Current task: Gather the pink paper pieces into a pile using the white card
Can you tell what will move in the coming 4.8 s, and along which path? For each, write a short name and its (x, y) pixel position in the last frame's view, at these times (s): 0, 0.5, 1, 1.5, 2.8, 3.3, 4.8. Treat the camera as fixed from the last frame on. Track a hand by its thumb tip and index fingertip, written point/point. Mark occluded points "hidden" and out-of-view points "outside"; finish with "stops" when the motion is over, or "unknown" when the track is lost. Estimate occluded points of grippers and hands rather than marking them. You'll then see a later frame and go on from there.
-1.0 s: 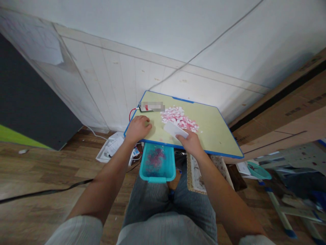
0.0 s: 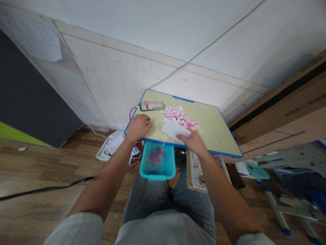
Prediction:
white card: (175, 130) (169, 129) (169, 128) (169, 132) (206, 133) (186, 116) (176, 121)
right hand: (177, 136)/(177, 134) (173, 134)/(173, 132) (173, 134)/(172, 132) (172, 137)/(172, 136) (208, 137)/(206, 139) (188, 119)/(187, 121) (180, 125)/(178, 123)

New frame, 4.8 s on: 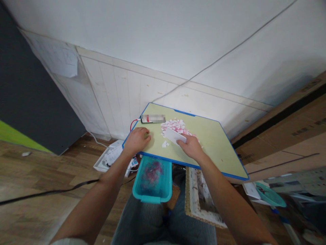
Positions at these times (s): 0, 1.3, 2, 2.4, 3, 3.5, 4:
white card: (175, 136) (180, 143) (196, 148) (200, 153) (189, 145) (206, 153) (219, 164)
small bunch of white paper scraps: (166, 144) (167, 146) (181, 150) (184, 150) (188, 150) (192, 151) (201, 158)
right hand: (179, 141)/(177, 138) (184, 146)/(183, 147) (198, 152)/(197, 152) (203, 157)/(202, 157) (193, 149)/(191, 148) (209, 157)/(208, 157) (225, 170)/(223, 168)

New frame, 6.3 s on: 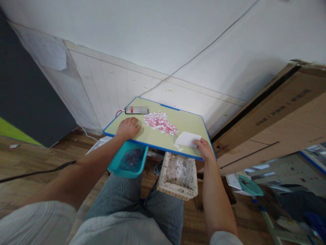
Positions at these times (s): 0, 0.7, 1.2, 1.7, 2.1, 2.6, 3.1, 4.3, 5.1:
white card: (188, 140) (192, 138) (190, 141) (191, 144) (191, 145) (192, 145) (191, 135) (191, 144) (195, 132)
small bunch of white paper scraps: (178, 147) (178, 147) (180, 148) (184, 154) (186, 155) hidden hidden hidden hidden
left hand: (139, 125)/(138, 121) (139, 125)/(138, 121) (139, 126)/(139, 121) (139, 125)/(139, 121) (139, 125)/(139, 121) (139, 125)/(138, 121) (139, 125)/(138, 121) (139, 125)/(138, 121) (143, 114)/(143, 116)
right hand: (194, 142)/(192, 140) (198, 142)/(197, 141) (197, 143)/(196, 143) (198, 145)/(198, 146) (198, 146)/(198, 146) (198, 145)/(198, 145) (196, 140)/(195, 137) (199, 144)/(199, 145) (197, 135)/(199, 133)

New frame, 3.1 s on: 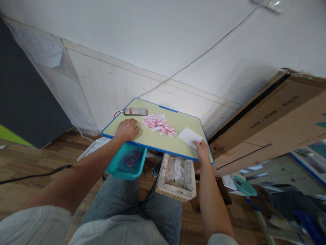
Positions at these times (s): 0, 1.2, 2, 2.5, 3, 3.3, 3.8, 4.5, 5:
white card: (190, 137) (189, 146) (193, 134) (188, 128) (184, 121) (183, 122) (183, 123) (173, 114) (173, 114)
left hand: (138, 127)/(137, 122) (138, 127)/(137, 122) (143, 115)/(142, 117) (148, 118)/(146, 121) (144, 107)/(143, 107) (141, 114)/(141, 108) (143, 115)/(141, 109) (146, 112)/(147, 108) (142, 109)/(143, 105)
right hand: (194, 142)/(193, 139) (197, 146)/(197, 147) (195, 137)/(197, 135) (190, 129)/(191, 128) (187, 121)/(187, 121) (187, 123)/(187, 122) (187, 124)/(187, 123) (176, 115)/(176, 115) (176, 116)/(176, 116)

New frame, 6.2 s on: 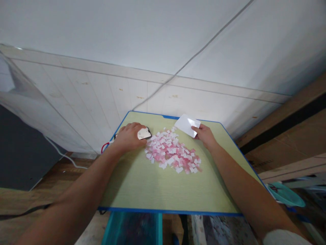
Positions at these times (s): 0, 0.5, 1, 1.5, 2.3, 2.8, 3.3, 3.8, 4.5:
white card: (187, 125) (187, 131) (204, 141) (211, 166) (196, 173) (217, 192) (223, 192) (195, 209) (195, 207)
pile of pink and white paper pieces: (171, 150) (171, 151) (171, 152) (171, 152) (164, 152) (169, 151) stops
left hand: (144, 139)/(146, 129) (150, 138)/(152, 134) (156, 146)/(156, 148) (149, 136)/(151, 133) (133, 140)/(136, 135) (136, 165)/(133, 163) stops
right hand: (192, 128)/(192, 126) (193, 132)/(192, 131) (211, 143)/(210, 142) (218, 170)/(219, 167) (207, 181)/(207, 172) (226, 202)/(224, 190) (239, 205)/(235, 192) (210, 223)/(209, 209) (207, 219)/(208, 207)

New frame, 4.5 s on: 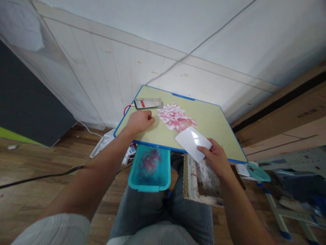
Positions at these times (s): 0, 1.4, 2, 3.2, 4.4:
white card: (193, 143) (195, 130) (183, 129) (185, 130) (233, 153)
right hand: (200, 146)/(201, 144) (202, 135)/(203, 132) (190, 133)/(189, 127) (192, 135)/(190, 130) (245, 157)/(243, 154)

